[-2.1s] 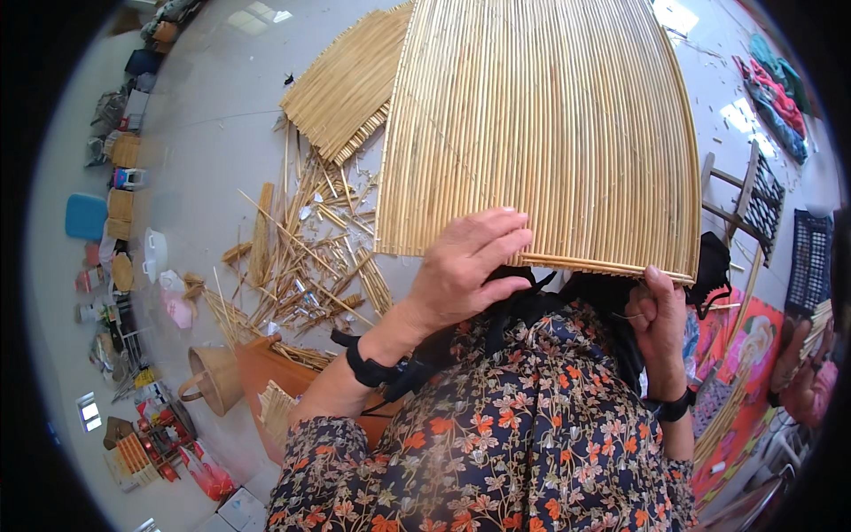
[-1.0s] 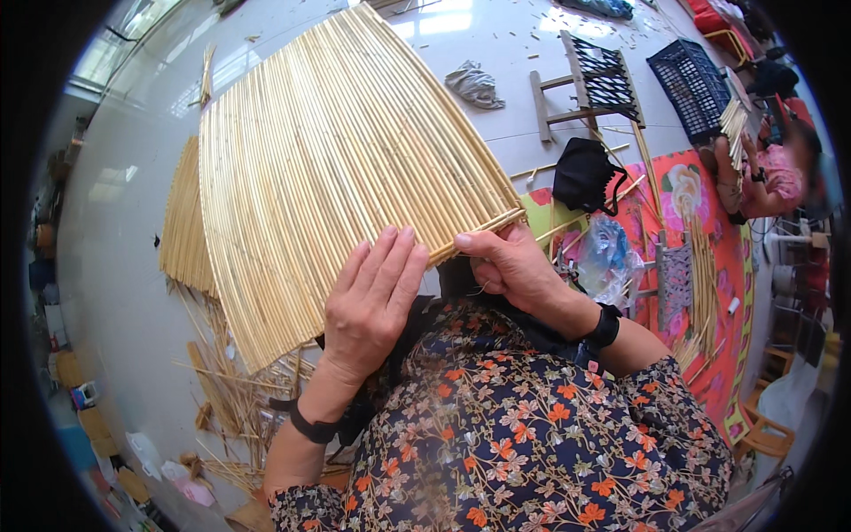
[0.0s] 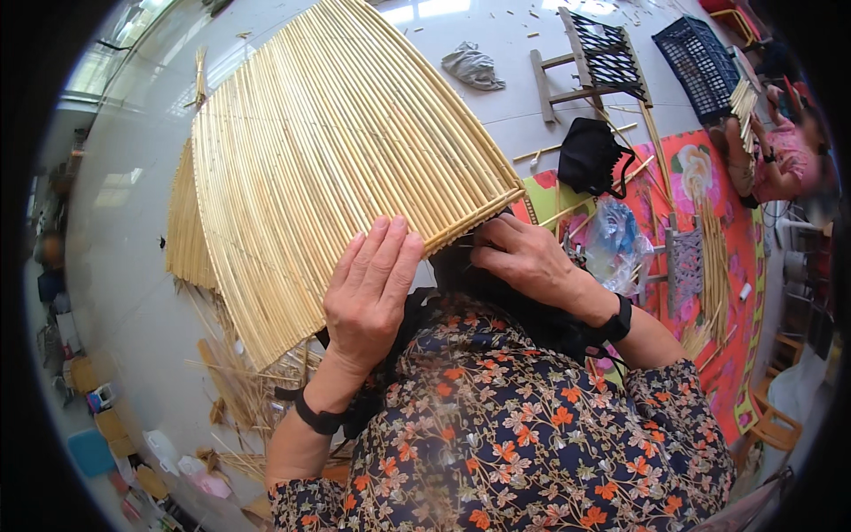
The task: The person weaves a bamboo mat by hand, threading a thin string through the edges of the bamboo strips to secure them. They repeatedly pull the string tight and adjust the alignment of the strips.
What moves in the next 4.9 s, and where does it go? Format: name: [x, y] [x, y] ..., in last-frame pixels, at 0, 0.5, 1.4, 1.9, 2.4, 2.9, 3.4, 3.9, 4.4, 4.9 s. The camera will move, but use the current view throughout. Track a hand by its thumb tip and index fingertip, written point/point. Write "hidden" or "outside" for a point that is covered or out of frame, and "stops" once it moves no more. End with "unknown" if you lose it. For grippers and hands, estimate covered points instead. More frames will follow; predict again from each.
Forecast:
bamboo mat with edge binding: [332, 166] [326, 164] [279, 93] [280, 94] [282, 93] [287, 124] [339, 169] [333, 180] stops
thin string: [464, 245] [445, 198] [267, 102] [266, 106] [271, 108] [319, 156] hidden hidden hidden [456, 312]
left hand: [405, 265]/[415, 233] [365, 230]/[364, 194] [229, 134]/[222, 103] [230, 138]/[221, 108] [237, 141]/[228, 109] [278, 173]/[259, 136] [375, 281]/[371, 257] [379, 297]/[373, 279] [383, 302]/[376, 283] [388, 302]/[382, 282]
right hand: [488, 263]/[483, 259] [483, 209]/[482, 201] [288, 127]/[301, 126] [283, 138]/[295, 136] [298, 135]/[290, 127] [341, 162]/[325, 168] [455, 275]/[438, 260] [458, 287]/[446, 275] [448, 294]/[436, 285] [449, 296]/[436, 289]

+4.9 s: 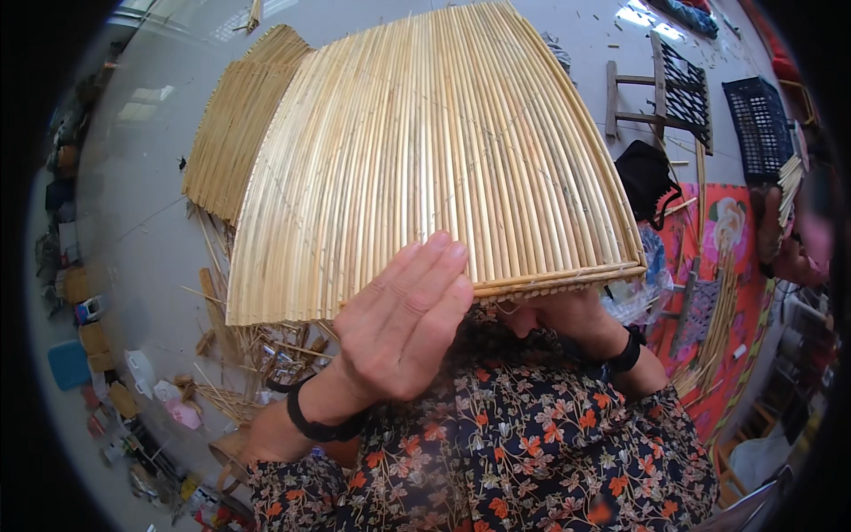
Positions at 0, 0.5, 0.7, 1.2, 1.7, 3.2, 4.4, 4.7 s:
bamboo mat with edge binding: [425, 154] [423, 157] [424, 155] [434, 158] [423, 156] [370, 72] [424, 104] [442, 156]
thin string: [503, 310] [502, 300] [502, 295] [501, 286] [494, 308] [397, 81] [458, 224] hidden
left hand: [458, 295]/[458, 273] [452, 292]/[454, 271] [445, 279]/[449, 261] [448, 271]/[450, 261] [442, 278]/[447, 268] [341, 102]/[327, 79] [397, 220]/[377, 181] [424, 287]/[427, 275]
right hand: [500, 293]/[488, 282] [508, 292]/[492, 275] [503, 289]/[484, 257] [533, 255]/[506, 256] [492, 290]/[488, 274] [438, 124]/[444, 135] [491, 226]/[484, 222] [504, 298]/[495, 307]

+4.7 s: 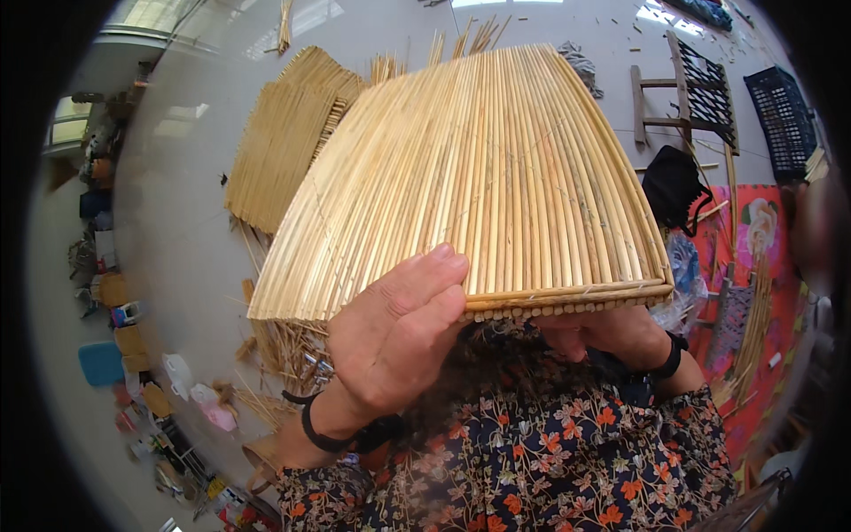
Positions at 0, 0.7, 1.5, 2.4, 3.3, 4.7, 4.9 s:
bamboo mat with edge binding: [465, 180] [437, 212] [450, 210] [419, 194] [376, 143] [383, 177] [387, 171]
left hand: [454, 298]/[453, 287] [459, 327]/[460, 314] [481, 324]/[481, 306] [484, 315]/[484, 302] [446, 285]/[438, 284] [470, 297]/[454, 273] [473, 300]/[455, 270]
right hand: [529, 309]/[522, 317] [536, 317]/[510, 341] [536, 339]/[523, 288] [550, 357]/[539, 324] [458, 296]/[453, 282] [439, 246]/[456, 252] [442, 250]/[460, 255]

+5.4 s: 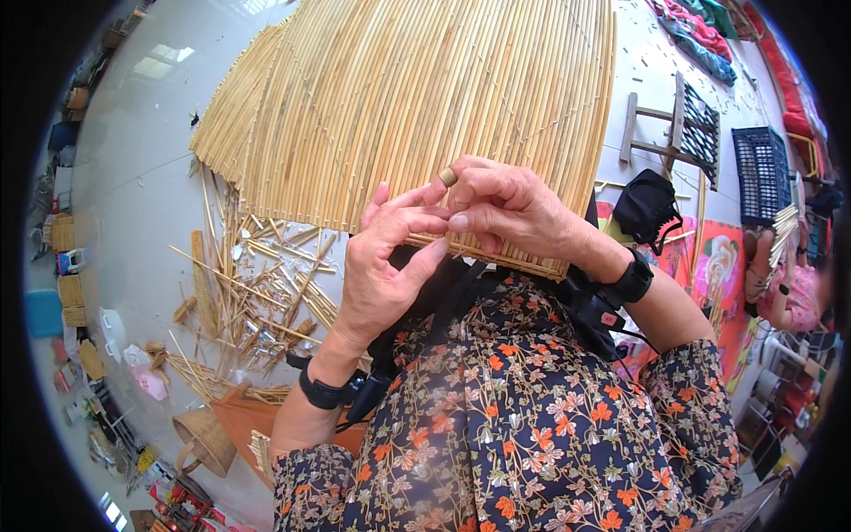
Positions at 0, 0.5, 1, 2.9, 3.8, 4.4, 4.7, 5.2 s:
thin string: hidden hidden hidden [460, 211] [414, 226] [441, 214] [441, 209] [452, 207]
left hand: [445, 251]/[444, 229] [444, 247]/[452, 237] [431, 241]/[440, 239] [452, 239]/[452, 216] [423, 220]/[426, 211] [415, 215]/[429, 209] [428, 203]/[427, 198] [388, 171]/[399, 171]
right hand: [449, 222]/[456, 222] [446, 228]/[455, 229] [453, 219]/[460, 220] [467, 185]/[469, 192] [464, 173]/[457, 182] [444, 206]/[445, 210] [447, 205]/[444, 206] [458, 209]/[457, 215]

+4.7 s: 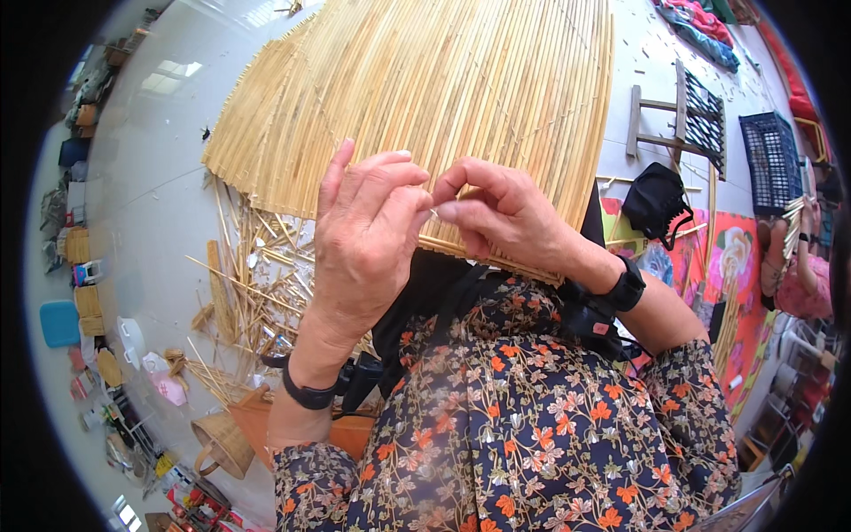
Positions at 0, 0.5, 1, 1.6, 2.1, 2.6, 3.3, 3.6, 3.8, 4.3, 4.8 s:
thin string: [435, 213] [444, 210] [444, 207] [449, 209] [440, 224] [441, 218] [458, 211] [464, 204] [463, 207] [467, 203] [472, 193]
sewing needle: hidden [371, 157] hidden hidden hidden hidden hidden hidden hidden hidden [466, 209]
left hand: [422, 208]/[419, 203] [379, 180]/[390, 179] [431, 224]/[426, 219] [454, 421]/[483, 408] [439, 231]/[426, 206] [424, 204]/[429, 211] [449, 205]/[448, 210] [454, 200]/[458, 204] [451, 201]/[452, 200] [457, 223]/[460, 215] [451, 214]/[457, 207]
right hand: [440, 209]/[438, 210] [450, 212]/[451, 219] [452, 206]/[448, 210] [451, 213]/[450, 212] [446, 228]/[443, 225] [444, 218]/[445, 222] [460, 212]/[459, 218] [466, 207]/[467, 212] [468, 208]/[468, 212] [469, 208]/[474, 210] [477, 195]/[477, 195]

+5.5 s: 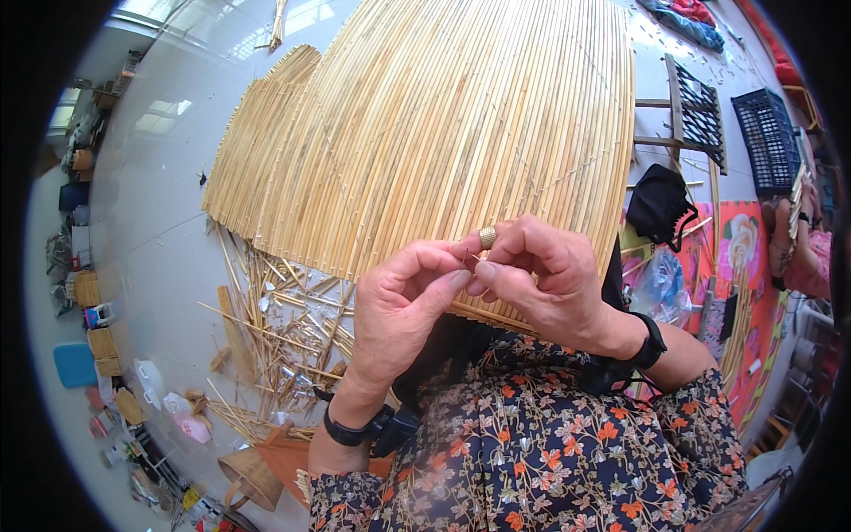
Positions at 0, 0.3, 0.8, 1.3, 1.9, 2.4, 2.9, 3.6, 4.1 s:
left hand: [459, 275]/[466, 266] [459, 275]/[464, 267] [461, 276]/[469, 268] [461, 277]/[466, 268] [464, 277]/[468, 269] [468, 281]/[469, 270] [467, 280]/[470, 270] [467, 278]/[469, 263] [455, 268]/[456, 243]
right hand: [474, 267]/[490, 264] [474, 266]/[492, 264] [476, 266]/[491, 264] [476, 264]/[492, 263] [477, 268]/[493, 264] [478, 265]/[493, 263] [476, 263]/[490, 261] [472, 268]/[472, 258] [473, 258]/[475, 265]

